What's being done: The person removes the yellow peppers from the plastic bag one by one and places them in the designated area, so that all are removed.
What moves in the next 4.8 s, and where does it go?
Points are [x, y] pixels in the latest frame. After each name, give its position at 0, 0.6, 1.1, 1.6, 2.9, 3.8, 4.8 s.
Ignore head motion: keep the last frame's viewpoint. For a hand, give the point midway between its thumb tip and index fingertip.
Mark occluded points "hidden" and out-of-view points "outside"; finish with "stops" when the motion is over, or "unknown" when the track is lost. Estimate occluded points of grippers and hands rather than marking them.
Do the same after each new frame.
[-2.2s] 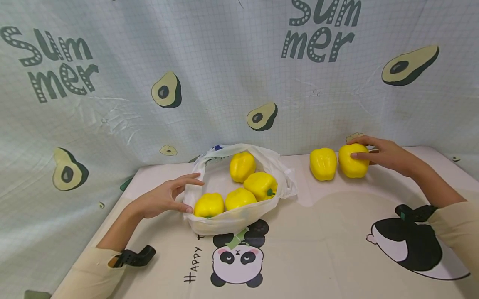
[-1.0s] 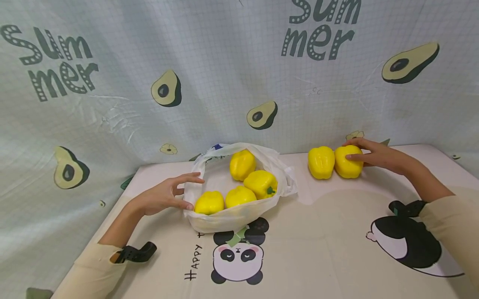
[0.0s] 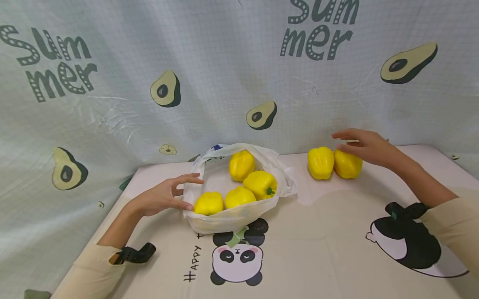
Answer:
right hand: [331, 142] [302, 154] [284, 155] [266, 157] [238, 155] [235, 157] [237, 162]

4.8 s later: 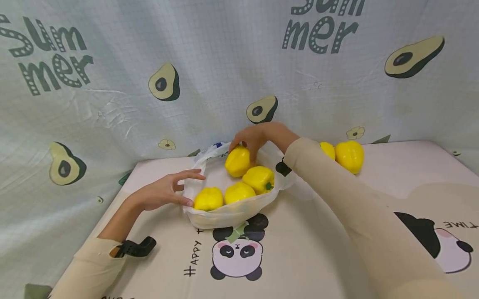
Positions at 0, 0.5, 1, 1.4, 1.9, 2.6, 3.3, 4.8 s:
yellow bell pepper: [239, 162] [241, 155] [243, 150] [246, 149] [253, 146] [259, 144] [278, 142] [339, 146]
right hand: [237, 159] [234, 154] [232, 144] [232, 141] [240, 139] [249, 140] [271, 136] [331, 139]

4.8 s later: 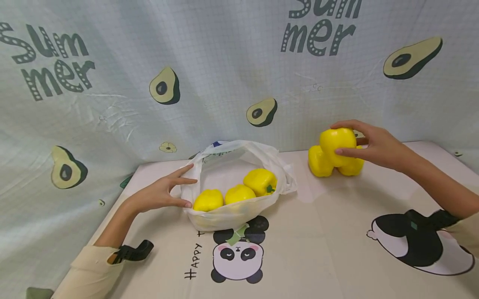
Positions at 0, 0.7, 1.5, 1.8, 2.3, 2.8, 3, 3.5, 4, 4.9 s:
yellow bell pepper: [338, 147] [346, 145] [354, 146] [358, 146] [363, 146] [368, 145] [372, 144] [377, 144] [380, 146] [382, 152]
right hand: [331, 140] [338, 138] [347, 138] [350, 138] [355, 138] [360, 136] [364, 135] [369, 135] [372, 137] [374, 142]

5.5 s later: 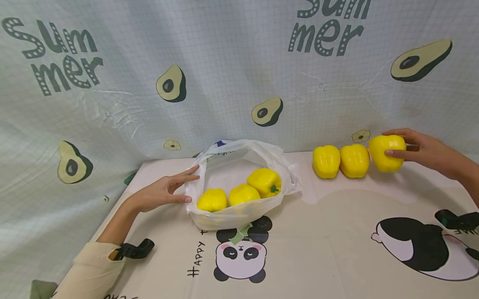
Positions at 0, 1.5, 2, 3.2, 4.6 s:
right hand: [381, 143] [380, 146] [379, 146] [378, 146] [367, 132]

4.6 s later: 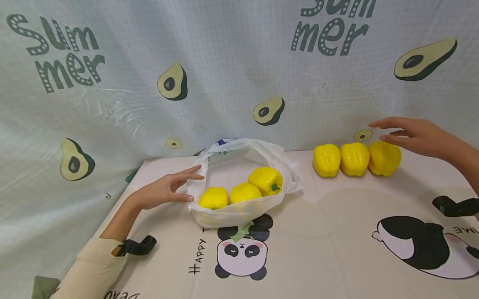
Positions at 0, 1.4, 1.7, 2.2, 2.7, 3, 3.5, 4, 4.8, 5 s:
right hand: [370, 133] [285, 153] [277, 155] [267, 161] [259, 170] [255, 175] [255, 182] [254, 186] [258, 183] [258, 181]

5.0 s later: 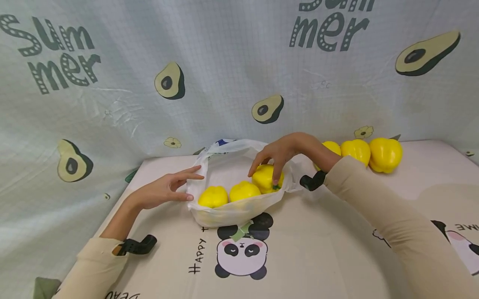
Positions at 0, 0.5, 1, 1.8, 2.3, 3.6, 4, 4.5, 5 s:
yellow bell pepper: [267, 178] [267, 172] [265, 162] [276, 157] [280, 153] [296, 157] [300, 160] [307, 161] [313, 163]
right hand: [258, 180] [258, 169] [263, 160] [265, 155] [273, 160] [287, 153] [290, 154] [297, 155] [302, 157]

